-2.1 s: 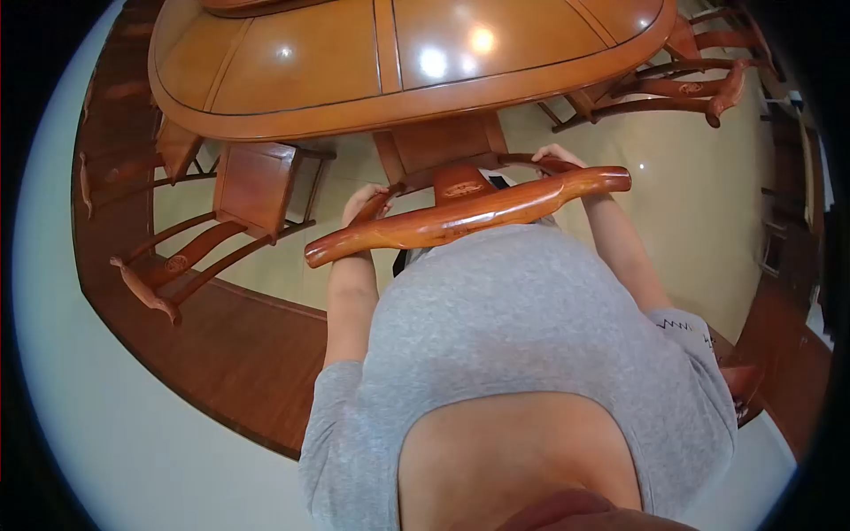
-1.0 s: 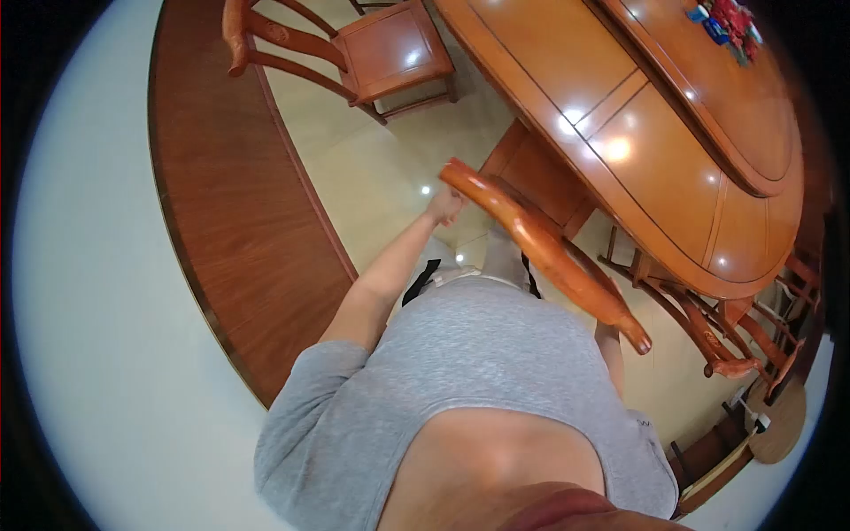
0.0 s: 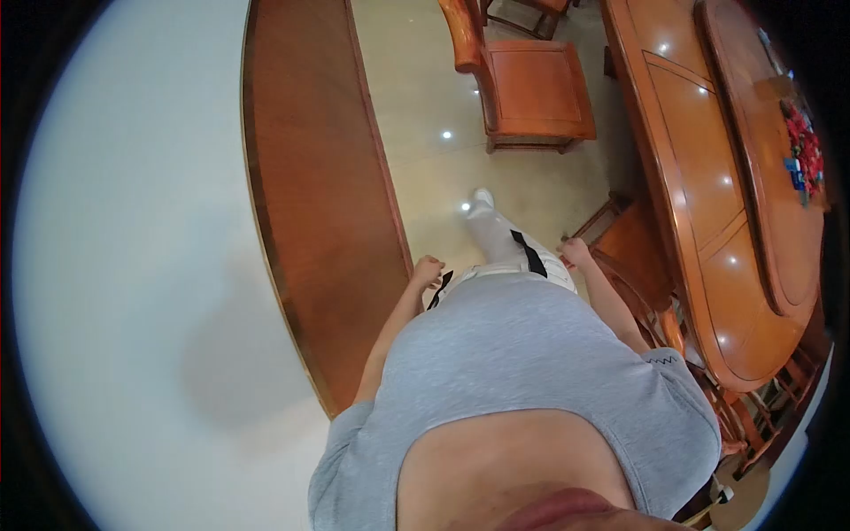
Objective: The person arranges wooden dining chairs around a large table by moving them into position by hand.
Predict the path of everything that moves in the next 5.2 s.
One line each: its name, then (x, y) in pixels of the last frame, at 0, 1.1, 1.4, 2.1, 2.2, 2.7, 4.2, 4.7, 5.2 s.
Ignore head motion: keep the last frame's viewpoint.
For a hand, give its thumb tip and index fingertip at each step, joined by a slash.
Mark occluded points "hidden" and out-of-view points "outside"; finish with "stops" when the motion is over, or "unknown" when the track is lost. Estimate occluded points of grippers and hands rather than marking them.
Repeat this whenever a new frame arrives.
wooden dining chair: (518, 90) (507, 69) (510, 75) (493, 68) (491, 66) (497, 63) (522, 57) (507, 44) (499, 34)
left hand: (443, 264)/(440, 264) (362, 77)/(361, 81) (395, 58)/(395, 63) outside outside outside outside outside outside
right hand: (557, 246)/(559, 249) (501, 71)/(479, 71) (503, 86)/(484, 85) (490, 59)/(492, 58) (491, 58)/(493, 60) (495, 67)/(495, 66) (488, 64)/(495, 60) (479, 51)/(485, 48) (470, 40)/(480, 43)

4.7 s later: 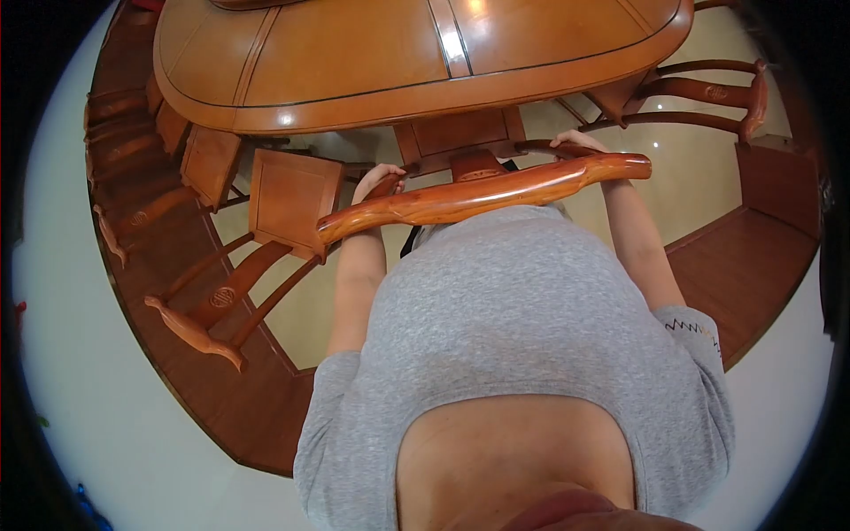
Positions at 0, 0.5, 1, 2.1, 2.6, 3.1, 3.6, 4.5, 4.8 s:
wooden dining chair: (471, 159) (465, 164) (463, 163) (425, 159) stops
wooden dining chair: (275, 239) (275, 239) (275, 239) (275, 239) (275, 239) (275, 239) (207, 303) (218, 284) (182, 298)
left hand: (397, 169)/(399, 174) (385, 172)/(388, 176) (378, 169)/(383, 176) (383, 298)/(389, 300) (411, 358)/(414, 356) (348, 377)/(351, 377) (312, 358)/(318, 356) (193, 284)/(204, 277) (193, 264)/(207, 265)
right hand: (566, 149)/(556, 145) (565, 153)/(555, 148) (558, 148)/(555, 152) (478, 218)/(489, 221) (400, 256)/(411, 252) (294, 293)/(315, 295) (263, 294)/(272, 307) (262, 293)/(264, 298) (241, 303)/(244, 304)

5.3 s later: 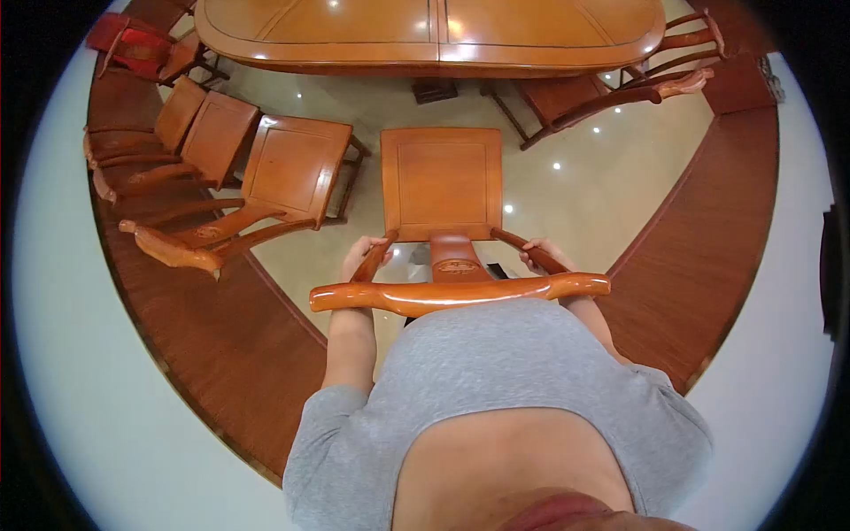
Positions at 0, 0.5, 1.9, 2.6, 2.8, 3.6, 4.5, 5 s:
wooden dining chair: (449, 232) (446, 231) (446, 144) (447, 136) (449, 138) (450, 139) (438, 121) (438, 121)
left hand: (377, 237)/(384, 241) (386, 234)/(380, 236) (384, 133)/(377, 136) (375, 119)/(377, 124) (373, 118)/(375, 122) (369, 116)/(380, 125) (354, 187)/(360, 193) (338, 353)/(342, 353)
right hand: (532, 240)/(527, 246) (543, 240)/(530, 246) (539, 121)/(535, 126) (533, 111)/(527, 113) (534, 109)/(529, 113) (533, 99)/(532, 109) (532, 148)/(535, 161) (390, 208)/(404, 210)

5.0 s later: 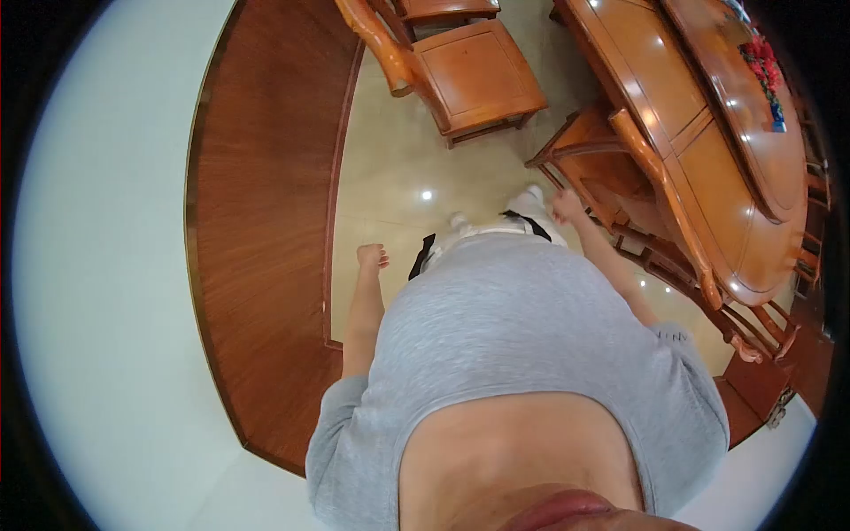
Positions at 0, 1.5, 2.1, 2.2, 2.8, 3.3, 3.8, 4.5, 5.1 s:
wooden dining chair: (452, 77) (484, 104) (462, 95) (453, 81) (433, 72) (449, 32) (473, 25) (525, 18) (535, 21)
left hand: (383, 244)/(384, 246) (349, 101)/(348, 98) (385, 30)/(381, 7) (392, 25)/(392, 4) (402, 11)/(409, 20) outside outside outside outside
right hand: (547, 199)/(553, 210) (496, 110)/(480, 115) (489, 135)/(477, 137) (478, 121)/(469, 124) (470, 103)/(458, 111) (487, 51)/(480, 55) (511, 47)/(501, 49) (572, 23)/(568, 23) (588, 14)/(589, 19)

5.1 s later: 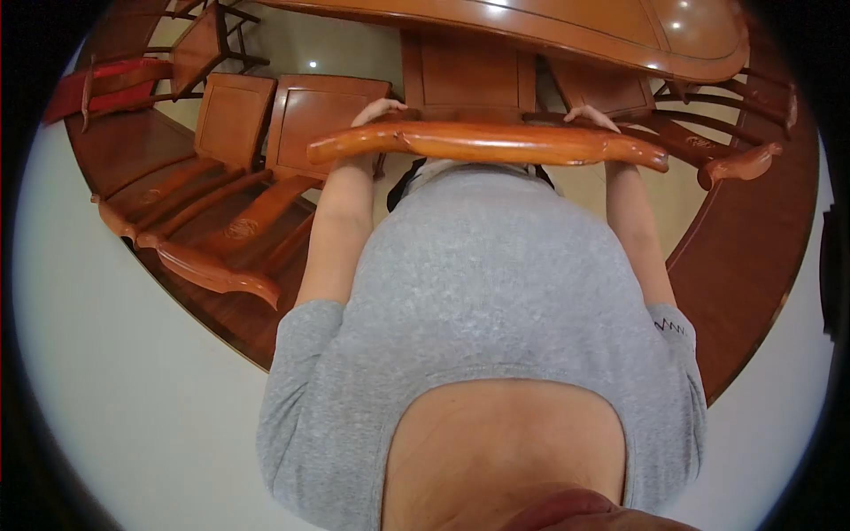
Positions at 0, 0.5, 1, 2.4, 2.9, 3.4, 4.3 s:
wooden dining chair: (471, 113) (482, 114) (483, 124) (462, 80) stops
wooden dining chair: (299, 162) (299, 162) (299, 162) (299, 162) (283, 190) (266, 182) (276, 122)
left hand: (393, 116)/(401, 110) (407, 100)/(411, 108) (407, 100)/(413, 104) (295, 282)/(299, 278) (195, 281)/(195, 265) (172, 269)/(171, 253) (129, 197)/(147, 179)
right hand: (582, 131)/(572, 119) (598, 117)/(575, 108) (576, 108)/(574, 107) (376, 198)/(386, 198) (280, 240)/(293, 253) (275, 222)/(284, 234) (299, 130)/(294, 140)

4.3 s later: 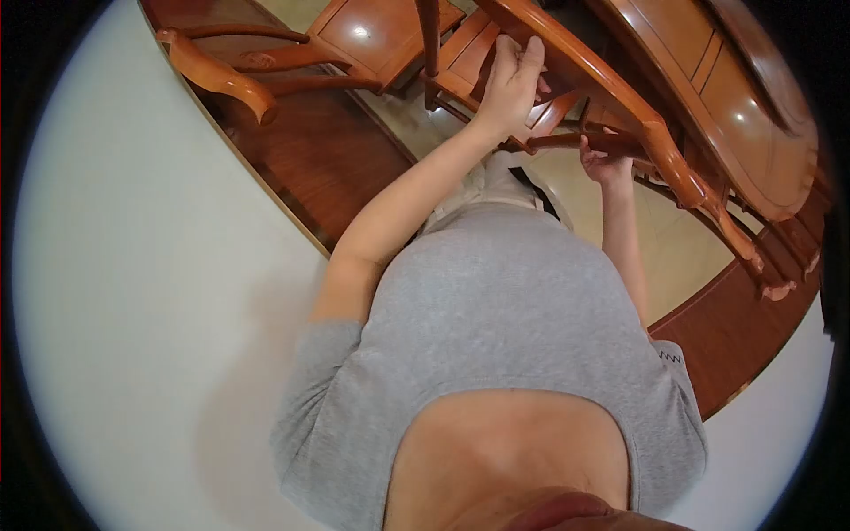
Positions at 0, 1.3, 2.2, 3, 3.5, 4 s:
wooden dining chair: (538, 86) (490, 106) (513, 58) (533, 43) stops
left hand: (533, 43)/(535, 47) (410, 38)/(424, 47) outside/(431, 10) outside outside outside
right hand: (612, 129)/(597, 129) (573, 168)/(565, 165) (593, 114)/(588, 115) (616, 88)/(615, 85) (628, 76)/(626, 73) (631, 64)/(629, 65)

